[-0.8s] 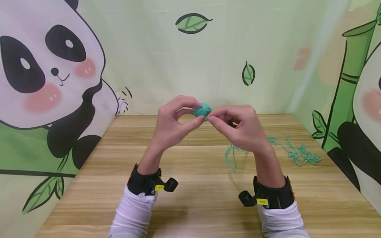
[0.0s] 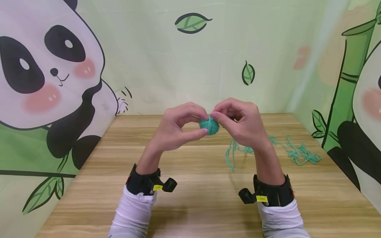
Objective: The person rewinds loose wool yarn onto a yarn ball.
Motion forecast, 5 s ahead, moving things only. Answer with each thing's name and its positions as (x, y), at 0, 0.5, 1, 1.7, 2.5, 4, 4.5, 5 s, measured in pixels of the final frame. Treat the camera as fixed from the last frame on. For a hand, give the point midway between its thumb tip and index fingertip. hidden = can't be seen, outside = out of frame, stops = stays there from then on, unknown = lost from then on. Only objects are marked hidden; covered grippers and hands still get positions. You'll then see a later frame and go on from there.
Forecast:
teal yarn ball: (209, 125) (210, 126) (208, 125) (200, 110) (198, 106) (209, 122) stops
left hand: (203, 126) (203, 128) (202, 125) (194, 111) (193, 107) (203, 124) stops
right hand: (209, 116) (208, 114) (205, 115) (203, 126) (204, 123) (211, 113) (208, 114) (204, 117)

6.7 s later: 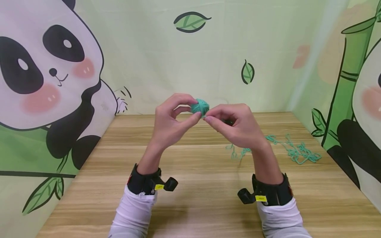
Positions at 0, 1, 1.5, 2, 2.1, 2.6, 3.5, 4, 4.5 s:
teal yarn ball: (200, 108) (208, 121) (209, 123) (209, 124) (209, 123) (205, 116) (199, 107) (200, 108) (202, 110)
left hand: (196, 110) (202, 123) (203, 125) (203, 125) (202, 125) (198, 117) (193, 109) (195, 111) (197, 112)
right hand: (203, 122) (208, 114) (209, 113) (206, 112) (206, 112) (203, 122) (200, 124) (204, 122) (209, 118)

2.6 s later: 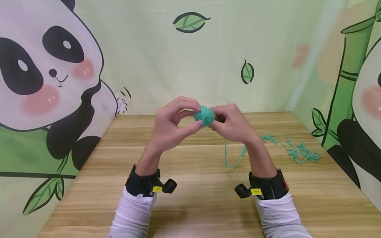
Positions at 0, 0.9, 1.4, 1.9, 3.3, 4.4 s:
teal yarn ball: (204, 116) (199, 107) (200, 108) (201, 110) (209, 125) (206, 119)
left hand: (198, 118) (193, 109) (195, 111) (197, 113) (203, 126) (199, 119)
right hand: (202, 122) (200, 124) (204, 122) (208, 118) (208, 113) (203, 117)

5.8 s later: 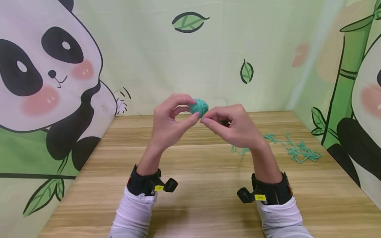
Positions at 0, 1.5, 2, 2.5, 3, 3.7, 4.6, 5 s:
teal yarn ball: (199, 108) (209, 129) (207, 122) (202, 113) (199, 108) (198, 106) (201, 107) (201, 107)
left hand: (194, 111) (202, 129) (200, 122) (194, 114) (192, 109) (192, 108) (195, 110) (196, 107)
right hand: (200, 124) (206, 115) (204, 116) (201, 123) (197, 126) (202, 121) (205, 116) (208, 114)

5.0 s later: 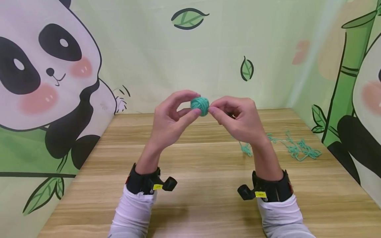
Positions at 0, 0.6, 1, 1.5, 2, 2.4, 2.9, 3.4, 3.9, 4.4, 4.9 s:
teal yarn ball: (200, 106) (199, 105) (197, 104) (195, 104) (201, 110) (201, 108) (204, 113) (209, 121) (206, 114) (204, 109) (203, 109)
left hand: (195, 106) (195, 106) (193, 104) (191, 104) (197, 110) (196, 110) (199, 115) (203, 123) (202, 116) (201, 112) (199, 110)
right hand: (208, 113) (209, 113) (210, 110) (216, 107) (215, 105) (214, 107) (216, 103) (213, 104) (207, 112) (205, 117) (205, 118)

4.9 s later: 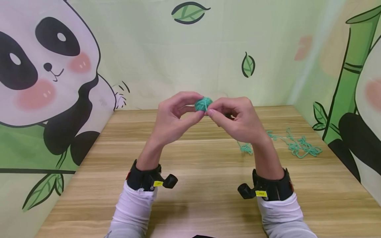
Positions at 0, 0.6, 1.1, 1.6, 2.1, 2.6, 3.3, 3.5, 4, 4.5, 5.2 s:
teal yarn ball: (204, 106) (200, 102) (203, 107) (208, 116) (208, 117) (209, 118) (202, 105) (201, 102) (200, 100) (204, 106) (209, 116)
left hand: (199, 108) (195, 103) (197, 107) (203, 116) (203, 118) (204, 119) (199, 108) (196, 105) (193, 103) (196, 107) (203, 118)
right hand: (205, 116) (201, 121) (205, 120) (206, 111) (209, 107) (210, 108) (202, 115) (200, 117) (199, 121) (205, 119) (209, 109)

